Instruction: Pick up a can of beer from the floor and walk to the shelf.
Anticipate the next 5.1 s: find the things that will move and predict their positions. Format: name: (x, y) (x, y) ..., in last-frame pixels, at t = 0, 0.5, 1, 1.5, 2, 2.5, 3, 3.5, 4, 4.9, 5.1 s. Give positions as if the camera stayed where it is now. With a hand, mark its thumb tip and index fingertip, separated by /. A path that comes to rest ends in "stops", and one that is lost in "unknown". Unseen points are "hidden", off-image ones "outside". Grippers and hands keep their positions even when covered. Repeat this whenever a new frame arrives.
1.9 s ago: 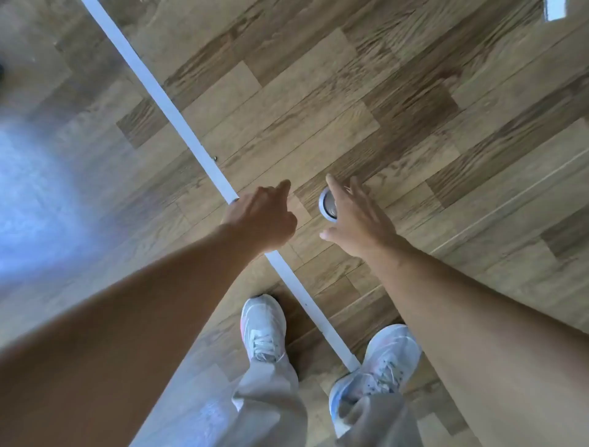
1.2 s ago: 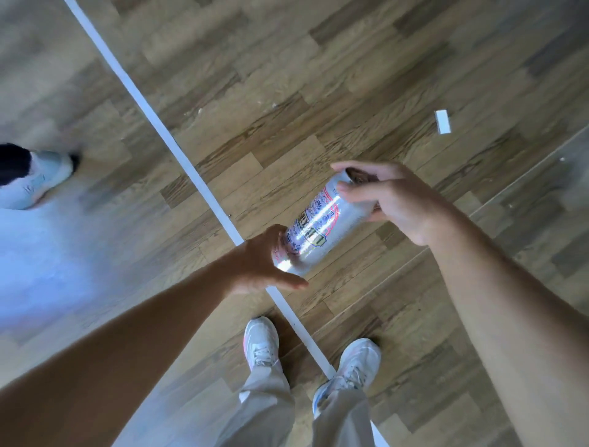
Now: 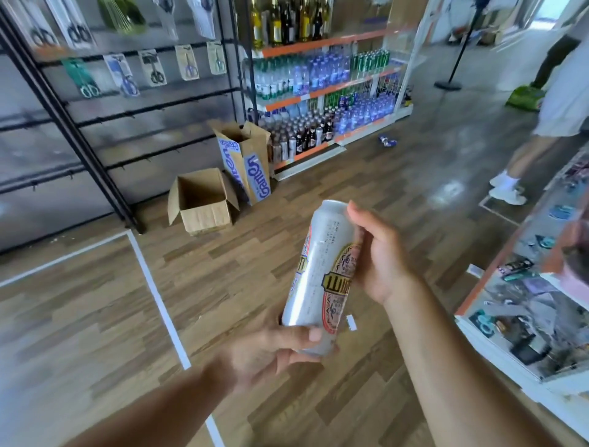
silver patterned beer can: (324, 277) (306, 157) (326, 91) (346, 56) (330, 29) (337, 25) (351, 27) (341, 20) (339, 15) (335, 10) (327, 13)
left hand: (330, 350)/(339, 318) (301, 179)/(312, 189) (323, 105)/(337, 118) (357, 58)/(355, 78) (339, 34)/(339, 47) (346, 27)/(345, 40) (361, 26)/(360, 36) (349, 18)/(350, 28) (346, 14)/(347, 22) (338, 20)/(338, 22) (331, 22)/(330, 24)
right hand: (338, 209)/(321, 213) (307, 78)/(314, 118) (335, 34)/(320, 58) (343, 14)/(335, 30) outside/(319, 13) outside/(326, 15) (343, 7)/(339, 20) outside/(332, 13) outside/(328, 10) outside/(330, 3) outside/(322, 7)

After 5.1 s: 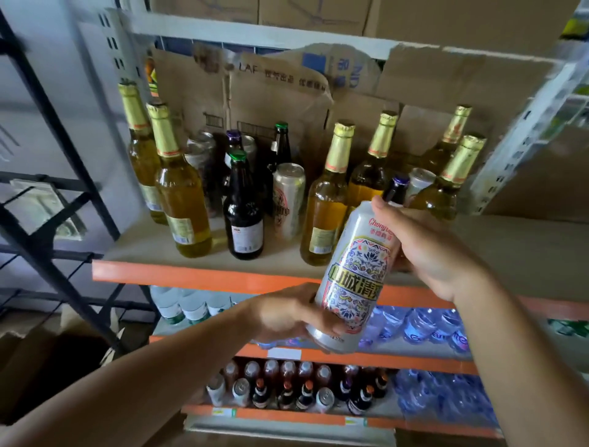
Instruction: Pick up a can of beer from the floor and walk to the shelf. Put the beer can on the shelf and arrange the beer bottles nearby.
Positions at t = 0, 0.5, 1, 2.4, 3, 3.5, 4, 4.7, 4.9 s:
silver patterned beer can: (355, 277) (235, 251) (107, 226) (175, 244) (277, 221) stops
left hand: (344, 333)/(363, 315) (236, 293)/(248, 272) (88, 280)/(113, 251) (158, 303)/(169, 277) (254, 290)/(256, 270) (227, 280)/(229, 277) (246, 279)/(249, 280) (349, 302)/(353, 304) (354, 295)/(359, 294)
right hand: (368, 197)/(352, 229) (233, 178)/(225, 207) (64, 140)/(118, 188) (137, 184)/(157, 197) (265, 186)/(274, 187) (274, 199)/(288, 182) (286, 205)/(282, 207) (394, 239)/(393, 257) (425, 237)/(418, 248)

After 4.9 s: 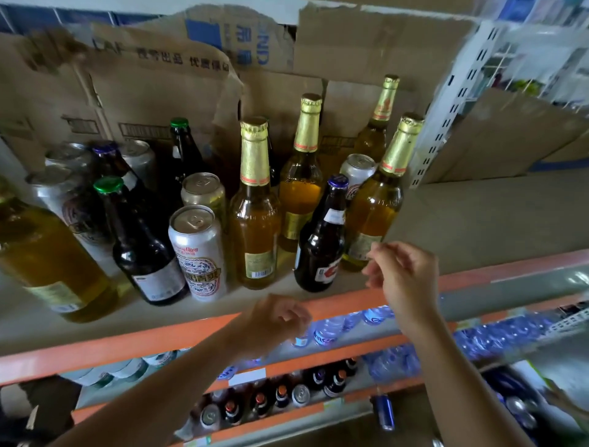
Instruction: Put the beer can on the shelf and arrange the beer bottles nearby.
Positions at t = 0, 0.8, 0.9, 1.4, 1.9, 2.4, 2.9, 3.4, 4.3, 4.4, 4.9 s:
tall golden beer bottle with foil neck: (377, 203) (384, 204) (393, 206) (399, 210) (404, 206) (412, 221) (427, 256) (420, 231) (420, 211) (418, 209) (400, 204)
left hand: (307, 326)/(312, 325) (376, 303)/(378, 305) (376, 300)/(382, 303) (385, 293)/(388, 297) (386, 296)/(386, 296) (426, 292)/(417, 270) (467, 305)/(441, 287) (457, 286)/(434, 267) (435, 279)/(408, 251) (432, 277)/(403, 248) (409, 272)/(385, 246)
right hand: (373, 243)/(369, 260) (396, 169)/(395, 150) (402, 168)/(406, 151) (405, 172)/(392, 167) (406, 165)/(401, 176) (419, 133)/(423, 158) (414, 175)/(408, 190) (415, 158)/(403, 169) (420, 150)/(424, 159) (419, 152)/(424, 159) (400, 152)/(404, 162)

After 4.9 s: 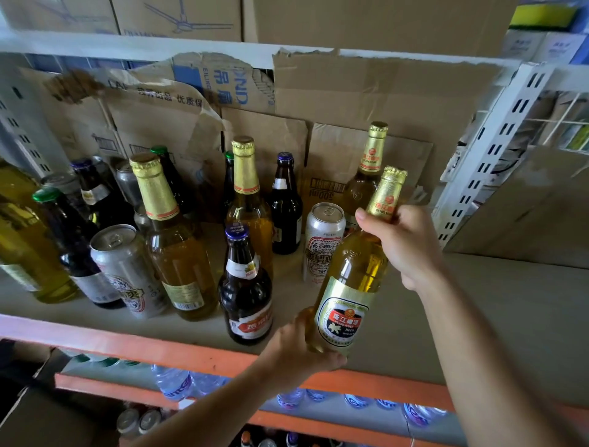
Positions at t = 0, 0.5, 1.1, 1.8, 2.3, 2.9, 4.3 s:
tall golden beer bottle with foil neck: (355, 272) (378, 246) (364, 227) (362, 228) (360, 230) (364, 214) (364, 214)
silver patterned beer can: (323, 241) (323, 241) (323, 241) (323, 241) (323, 241) (318, 243) (317, 304)
left hand: (345, 360)/(333, 317) (338, 354)/(332, 330) (332, 352)/(324, 333) (331, 349)/(327, 333) (328, 356)/(327, 325) (313, 364)/(318, 343) (322, 385)/(307, 336)
right hand: (355, 211)/(361, 223) (375, 191)/(385, 200) (358, 181)/(373, 187) (358, 182)/(375, 185) (357, 205)/(378, 193) (332, 228)/(336, 209) (301, 237)/(331, 259)

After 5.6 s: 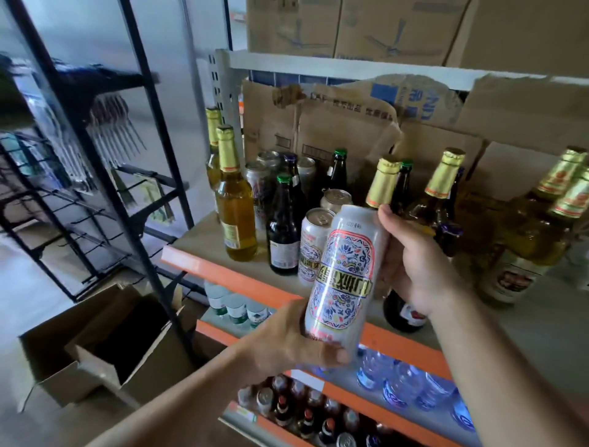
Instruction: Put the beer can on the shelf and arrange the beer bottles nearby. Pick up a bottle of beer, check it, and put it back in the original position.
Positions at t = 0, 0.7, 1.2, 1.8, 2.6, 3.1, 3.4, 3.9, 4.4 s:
silver patterned beer can: (344, 284) (242, 252) (213, 240) (192, 220) (205, 216) (208, 218) (209, 216) (207, 221) (207, 221)
tall golden beer bottle with foil neck: (235, 203) (235, 203) (235, 203) (235, 203) (232, 200) (239, 209) (242, 211) (246, 198) (262, 226)
left hand: (351, 352)/(349, 332) (214, 287)/(249, 269) (217, 283)/(222, 255) (187, 246)/(191, 232) (204, 247)/(202, 224) (202, 245)/(200, 226) (202, 242)/(195, 225) (215, 267)/(223, 229) (203, 285)/(230, 265)
right hand: (377, 208)/(345, 221) (244, 185)/(243, 204) (198, 204)/(198, 196) (236, 181)/(229, 185) (207, 153)/(216, 148) (208, 152)/(222, 158) (216, 159)/(215, 153) (203, 112)/(212, 133) (258, 116)/(264, 128)

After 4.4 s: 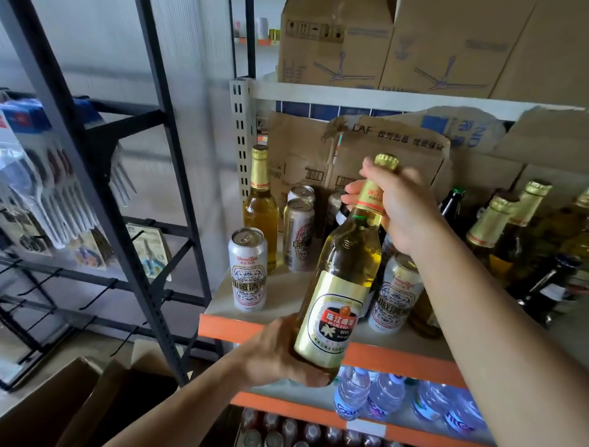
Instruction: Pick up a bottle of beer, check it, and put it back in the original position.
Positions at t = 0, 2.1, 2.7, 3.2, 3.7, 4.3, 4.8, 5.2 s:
tall golden beer bottle with foil neck: (344, 279) outside outside outside outside outside outside outside
right hand: (359, 161)/(357, 172) outside outside outside outside outside outside outside

